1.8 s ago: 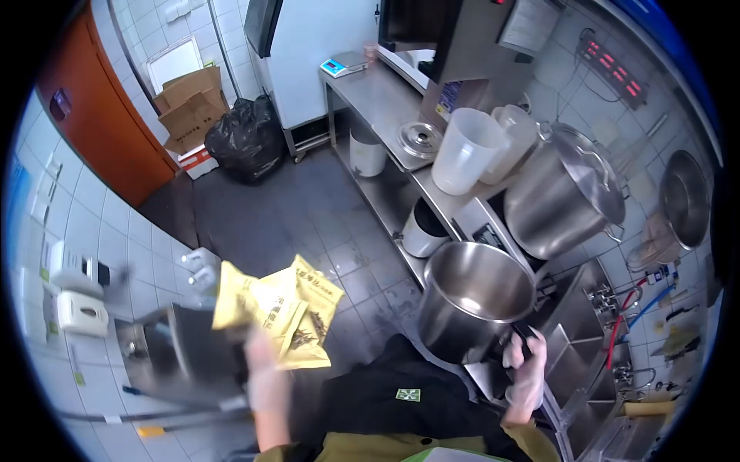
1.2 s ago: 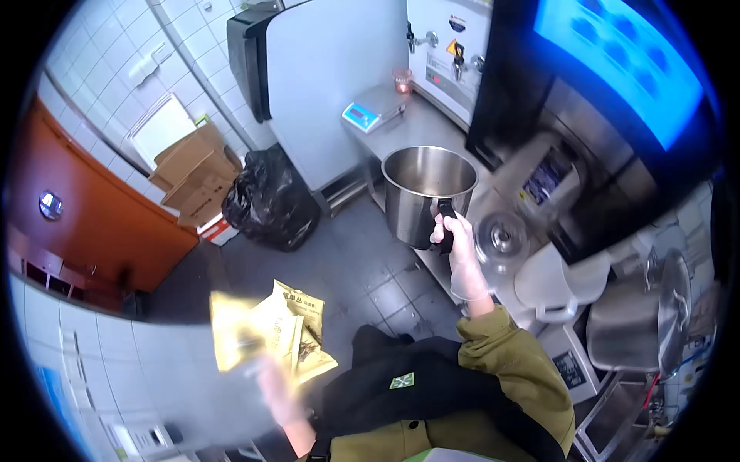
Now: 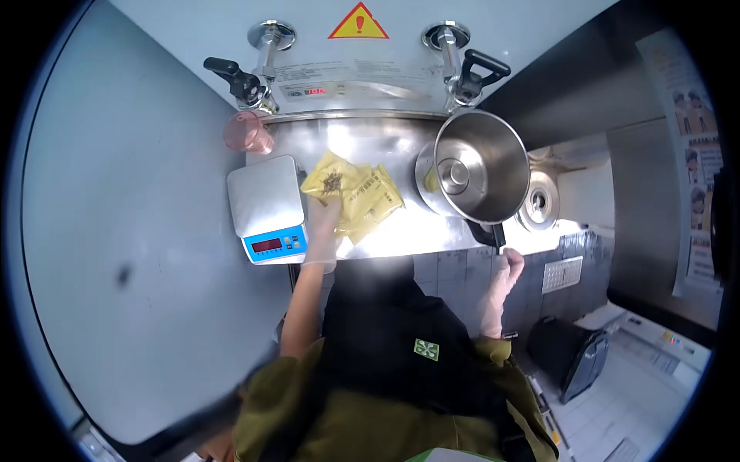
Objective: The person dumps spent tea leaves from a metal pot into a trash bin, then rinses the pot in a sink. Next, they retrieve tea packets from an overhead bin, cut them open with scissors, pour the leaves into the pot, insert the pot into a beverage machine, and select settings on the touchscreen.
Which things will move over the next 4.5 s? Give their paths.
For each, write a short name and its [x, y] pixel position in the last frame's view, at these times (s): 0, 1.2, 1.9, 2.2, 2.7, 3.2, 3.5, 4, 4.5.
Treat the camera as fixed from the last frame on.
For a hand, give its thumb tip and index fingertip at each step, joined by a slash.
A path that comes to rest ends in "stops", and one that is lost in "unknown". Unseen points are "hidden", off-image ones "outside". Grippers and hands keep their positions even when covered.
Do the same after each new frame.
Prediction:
bunch of yellow tea packets: [350, 196] [341, 188] [343, 153] [353, 166] [358, 165] [352, 155] [353, 160] [363, 211] [400, 280]
left hand: [340, 191]/[330, 181] [329, 195]/[310, 177] [331, 169]/[317, 139] [342, 173]/[327, 153] [329, 170]/[329, 158] [331, 162]/[327, 139] [344, 156]/[342, 148] [335, 231]/[325, 227] [373, 207]/[366, 180]
right hand: [501, 258]/[503, 252] [326, 162]/[332, 158] [374, 152]/[372, 142] [374, 166]/[376, 149] [380, 168]/[381, 157] [374, 160]/[378, 162] [370, 162]/[372, 165] [388, 230]/[388, 211] [423, 281]/[423, 270]

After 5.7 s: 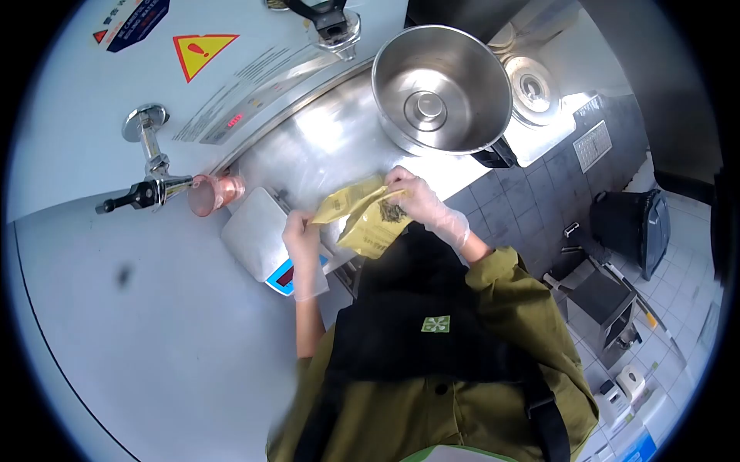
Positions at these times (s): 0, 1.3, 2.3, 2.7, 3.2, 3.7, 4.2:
bunch of yellow tea packets: [365, 215] [672, 265] hidden hidden hidden hidden hidden
left hand: [315, 220]/[312, 218] [672, 251]/[678, 243] unknown
right hand: [389, 205]/[387, 198] [673, 269]/[674, 270] unknown

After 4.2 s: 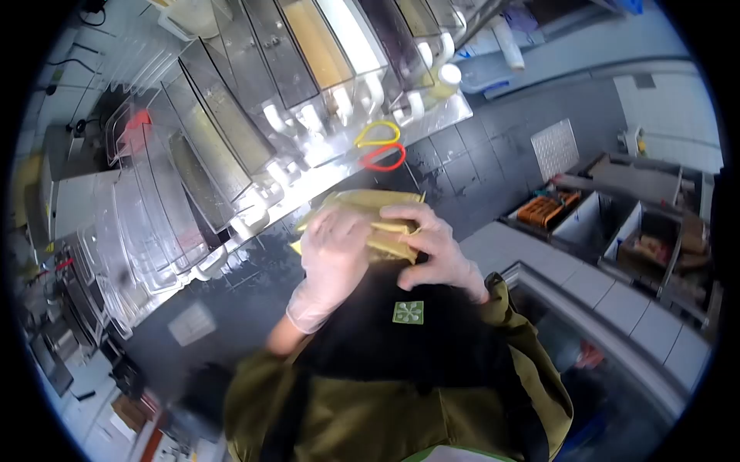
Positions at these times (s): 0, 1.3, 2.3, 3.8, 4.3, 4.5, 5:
bunch of yellow tea packets: [370, 226] [360, 168] [356, 156] stops
scissors with red and yellow handles: [368, 149] [463, 186] [439, 159] [422, 150] [414, 152] [412, 156] [405, 159]
left hand: [357, 238]/[369, 228] [345, 173]/[350, 169] [340, 155]/[344, 147] [335, 153]/[346, 149] [339, 151]/[348, 147] [340, 152]/[346, 148] [346, 152]/[349, 149]
right hand: [396, 274]/[387, 243] [463, 218]/[460, 191] [444, 202]/[446, 148] [423, 158]/[426, 147] [412, 161]/[417, 149] [413, 162]/[416, 153] [396, 172]/[409, 157]

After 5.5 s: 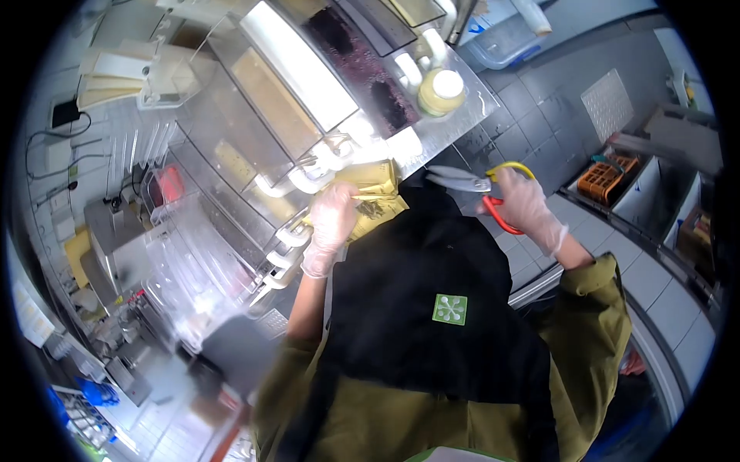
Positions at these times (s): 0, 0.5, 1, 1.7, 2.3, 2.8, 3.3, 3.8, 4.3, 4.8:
bunch of yellow tea packets: [365, 198] [367, 223] [350, 272] [314, 391] [271, 418] [225, 416] [202, 414] [186, 412] [169, 402] [153, 386]
scissors with red and yellow handles: [486, 188] [411, 175] [354, 185] [292, 351] hidden hidden hidden hidden hidden hidden
left hand: [352, 198]/[352, 193] [372, 249]/[371, 242] [336, 287]/[332, 287] [307, 394]/[303, 398] [272, 419]/[268, 421] [222, 415]/[221, 416] [201, 412]/[202, 415] [183, 412]/[183, 414] [166, 400]/[167, 401] [148, 385]/[149, 383]
right hand: [477, 208]/[496, 173] [413, 185]/[421, 166] [364, 187]/[363, 168] [317, 383]/[300, 387] [274, 413]/[267, 415] [225, 410]/[225, 412] [200, 411]/[200, 412] [185, 409]/[184, 409] [168, 400]/[167, 400] [154, 386]/[152, 387]

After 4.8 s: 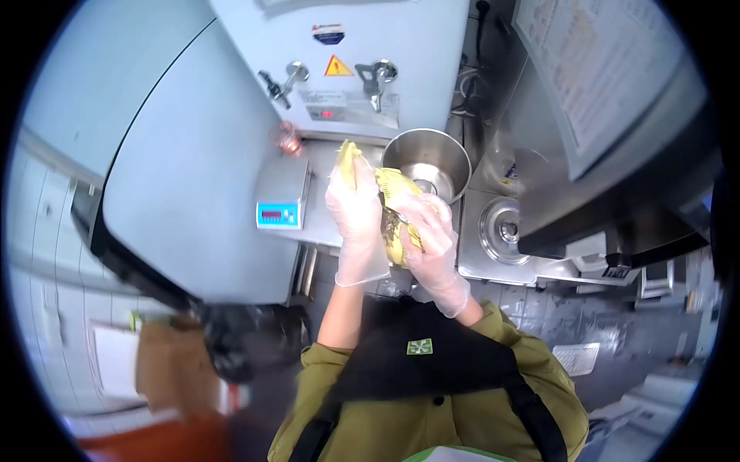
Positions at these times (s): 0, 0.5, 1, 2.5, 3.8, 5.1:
bunch of yellow tea packets: [393, 211] [372, 170] [380, 168] [415, 163] [420, 174] [416, 172]
yellow packet top strips: [348, 159] [339, 108] [345, 85] [350, 191] stops
left hand: [353, 159]/[357, 161] [351, 110]/[363, 113] [355, 88]/[369, 98] [388, 152]/[411, 143] [424, 141]/[426, 156] [393, 153]/[411, 147]
right hand: [404, 227]/[399, 207] [374, 199]/[375, 173] [390, 202]/[391, 176] [441, 178]/[442, 162] [454, 175]/[437, 173] [449, 174]/[439, 173]

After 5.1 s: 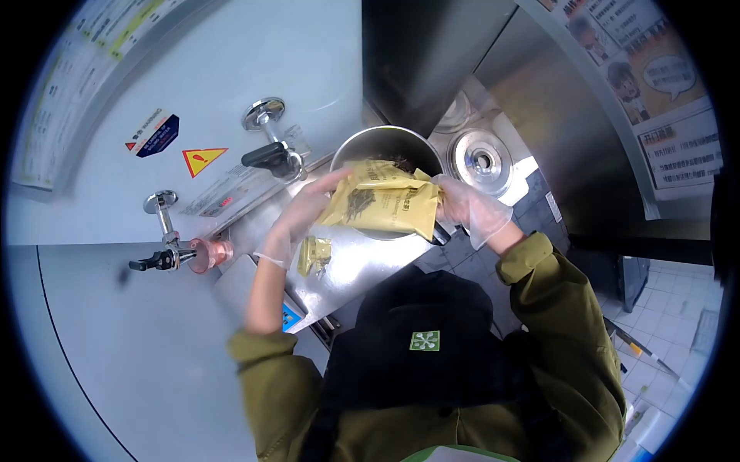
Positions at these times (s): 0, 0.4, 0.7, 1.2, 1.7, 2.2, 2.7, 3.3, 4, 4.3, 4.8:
bunch of yellow tea packets: [383, 200] [385, 194] [386, 197] [387, 194] [388, 192] [393, 176] [401, 179] [399, 173] [391, 175] stops
left hand: [343, 200]/[351, 173] [353, 200]/[359, 173] [365, 203]/[366, 173] [349, 191]/[350, 183] [352, 201]/[352, 186] [359, 195]/[355, 187] [376, 204]/[375, 192] [378, 206]/[374, 201] [375, 208]/[371, 201] [387, 212]/[380, 207] [385, 211]/[378, 211]
right hand: [419, 177]/[405, 182] [424, 188]/[409, 196] [423, 187]/[411, 192] [419, 190]/[406, 185] [430, 168]/[414, 175] [427, 184]/[405, 189] [437, 165]/[397, 173] [382, 219]/[423, 178] [414, 165]/[410, 150] [412, 160]/[402, 153] [416, 151]/[409, 148]

